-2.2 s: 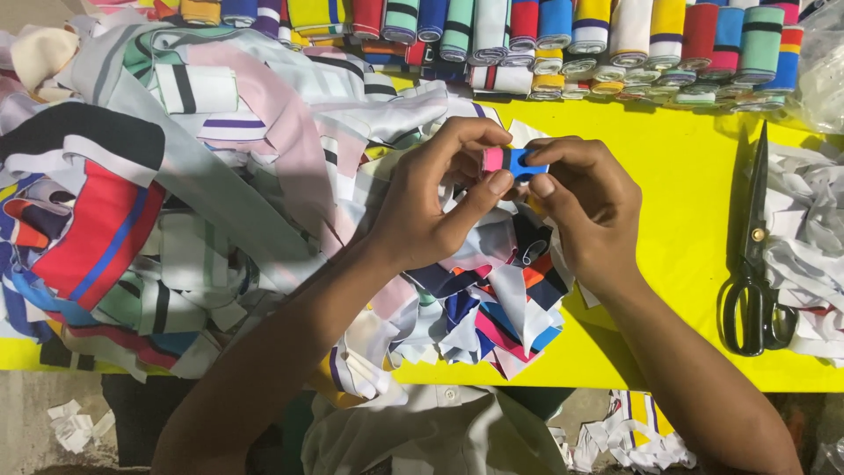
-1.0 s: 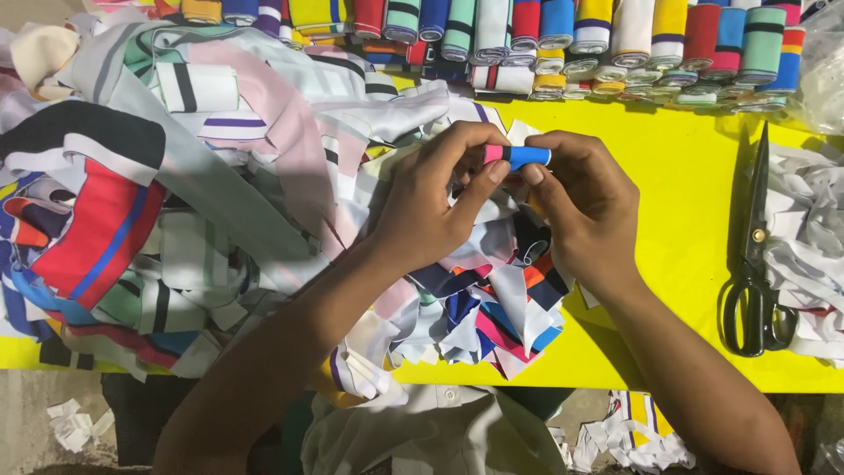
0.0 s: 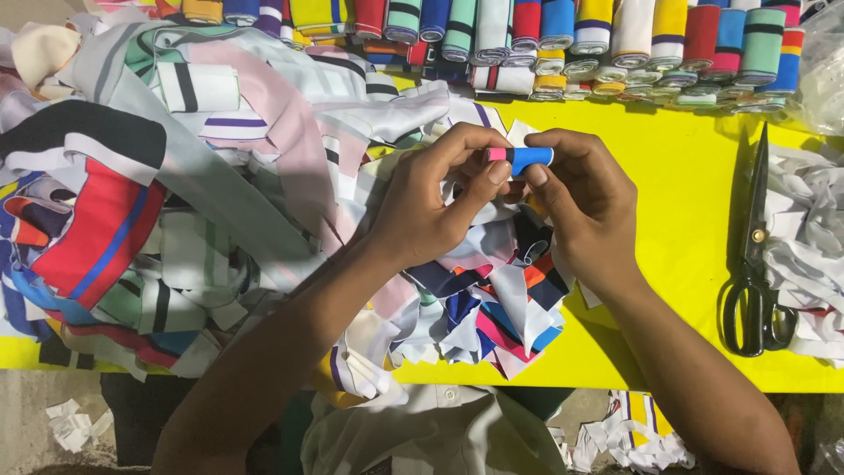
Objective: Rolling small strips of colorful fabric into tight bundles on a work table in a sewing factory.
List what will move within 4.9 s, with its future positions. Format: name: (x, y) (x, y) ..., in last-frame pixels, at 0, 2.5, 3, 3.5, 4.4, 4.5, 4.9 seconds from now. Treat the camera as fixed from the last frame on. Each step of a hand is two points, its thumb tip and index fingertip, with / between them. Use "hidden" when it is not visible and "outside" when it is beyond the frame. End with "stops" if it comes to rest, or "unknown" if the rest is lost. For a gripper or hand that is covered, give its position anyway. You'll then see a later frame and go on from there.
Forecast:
blue, pink and black fabric strip: (508, 325) (508, 325) (508, 325) (508, 325) (546, 186) (532, 181) (528, 177)
left hand: (505, 169)/(511, 152) (752, 106)/(831, 22) (772, 93)/(833, 24) (747, 138)/(764, 133) (497, 211)/(478, 203) (490, 193)/(478, 200) (444, 200)/(476, 172)

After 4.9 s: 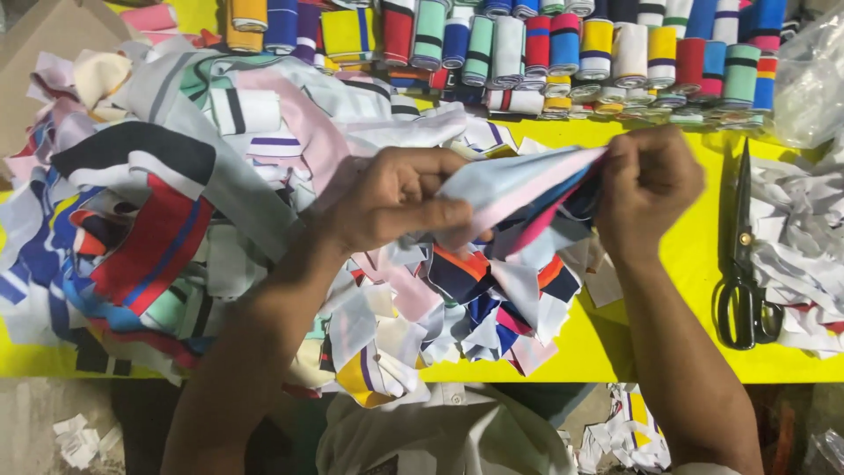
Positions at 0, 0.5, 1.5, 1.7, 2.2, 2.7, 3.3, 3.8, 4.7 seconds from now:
blue, pink and black fabric strip: (530, 193) (512, 198) (561, 216) (537, 249) (493, 208) (550, 221) (519, 291) (498, 253) (522, 243)
left hand: (466, 216)/(492, 190) (476, 249)/(518, 125) (475, 235)/(516, 207) (476, 204)/(517, 199) (480, 197)/(486, 158) (510, 286)/(546, 255) (501, 296)/(541, 277) (451, 260)/(513, 217) (486, 227)/(506, 208)
right hand: (619, 135)/(615, 155) (514, 246)/(551, 213) (575, 215)/(587, 155) (525, 278)/(528, 249) (500, 320)/(499, 309) (611, 199)/(584, 206) (500, 215)/(501, 206) (545, 216)/(537, 199) (544, 237)/(525, 177)

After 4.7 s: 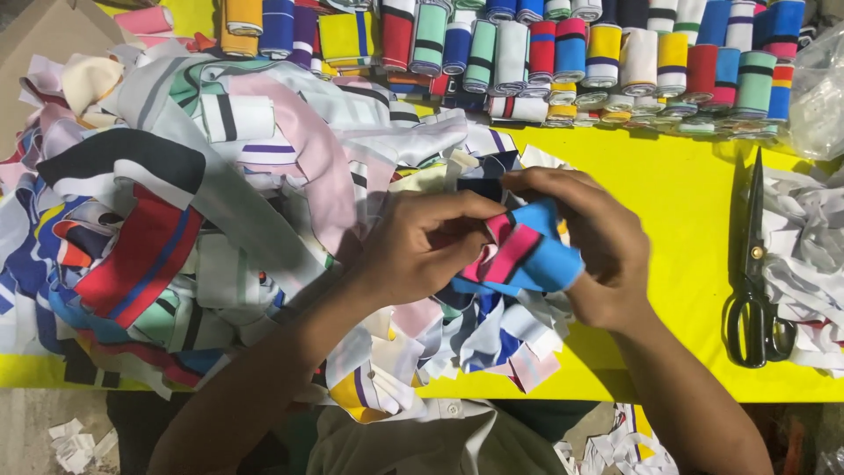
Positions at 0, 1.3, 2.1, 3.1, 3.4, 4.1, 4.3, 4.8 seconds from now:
blue, pink and black fabric strip: (521, 251) (477, 235) (529, 184) (531, 204) (562, 183) (516, 207) (514, 191) (535, 175)
left hand: (481, 235)/(503, 215) (445, 195)/(485, 184) (497, 248)/(463, 231) (494, 266)/(501, 191) (484, 237)/(488, 209) (494, 260)/(503, 207) (487, 233)/(488, 223) (487, 219)/(490, 216)
right hand: (542, 248)/(522, 183) (525, 258)/(501, 224) (577, 213)/(573, 164) (573, 212)/(567, 213) (609, 191)/(609, 230) (560, 209)/(546, 199) (560, 199)/(542, 192) (576, 199)/(550, 160)

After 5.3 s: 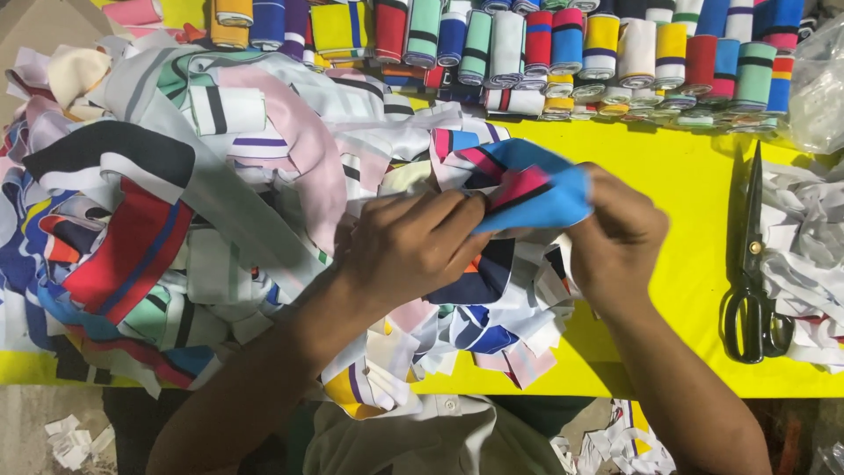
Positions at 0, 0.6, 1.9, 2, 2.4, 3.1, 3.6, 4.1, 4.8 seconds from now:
blue, pink and black fabric strip: (530, 191) (487, 195) (495, 189) (490, 202) (480, 183) (490, 198) (488, 196) (495, 205) (497, 202)
left hand: (489, 214)/(484, 201) (444, 213)/(439, 187) (455, 188)/(471, 177) (474, 209)/(485, 183) (467, 210)/(465, 159) (470, 204)/(483, 195) (474, 204)/(489, 185) (486, 220)/(491, 197) (479, 212)/(492, 195)
right hand: (562, 194)/(550, 180) (551, 196)/(544, 225) (544, 212)/(509, 190) (509, 248)/(498, 177) (507, 211)/(505, 199) (504, 212)/(494, 201) (510, 218)/(491, 203) (507, 210)/(503, 190) (511, 212)/(504, 190)

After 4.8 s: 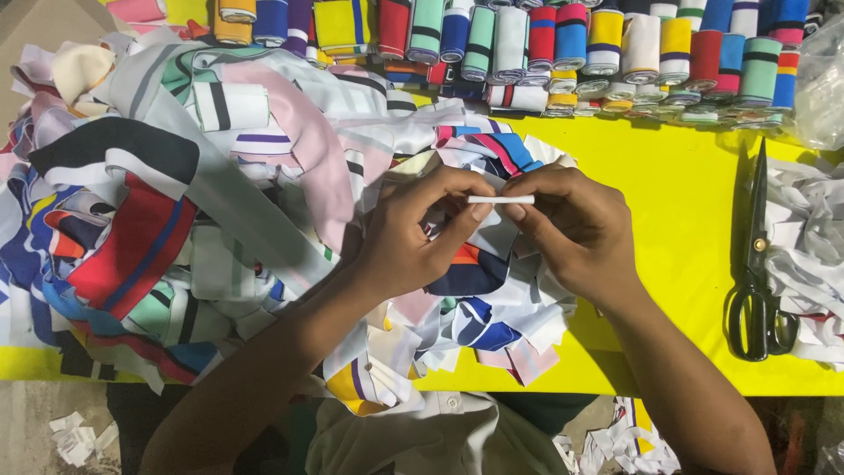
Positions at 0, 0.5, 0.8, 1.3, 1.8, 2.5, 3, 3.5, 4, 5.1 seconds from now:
left hand: (481, 207)/(495, 191) (450, 195)/(490, 195) (481, 210)/(496, 193) (485, 208)/(494, 185) (480, 203)/(492, 186) (470, 208)/(491, 195) (485, 204)/(489, 168) (476, 196)/(489, 180) (481, 202)/(491, 180) (491, 212)/(482, 166)
right hand: (513, 207)/(506, 185) (523, 215)/(508, 208) (511, 210)/(506, 186) (508, 208)/(503, 183) (511, 210)/(505, 187) (525, 207)/(507, 195) (512, 203)/(504, 181) (502, 212)/(498, 189) stops

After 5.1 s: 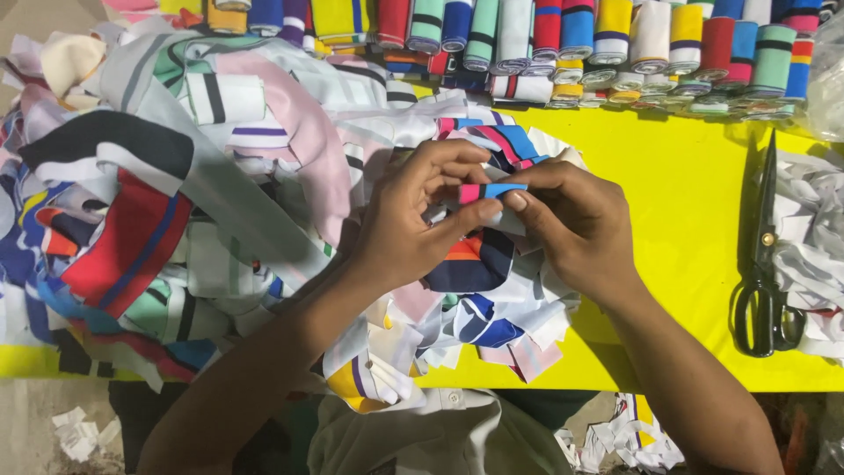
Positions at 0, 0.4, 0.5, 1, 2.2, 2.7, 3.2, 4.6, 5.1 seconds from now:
left hand: (493, 206)/(484, 159) (489, 203)/(494, 182) (489, 206)/(495, 184) (485, 201)/(494, 176) (486, 199)/(486, 186) (471, 201)/(489, 189) (477, 206)/(486, 167) (484, 208)/(492, 182) (491, 209)/(493, 190)

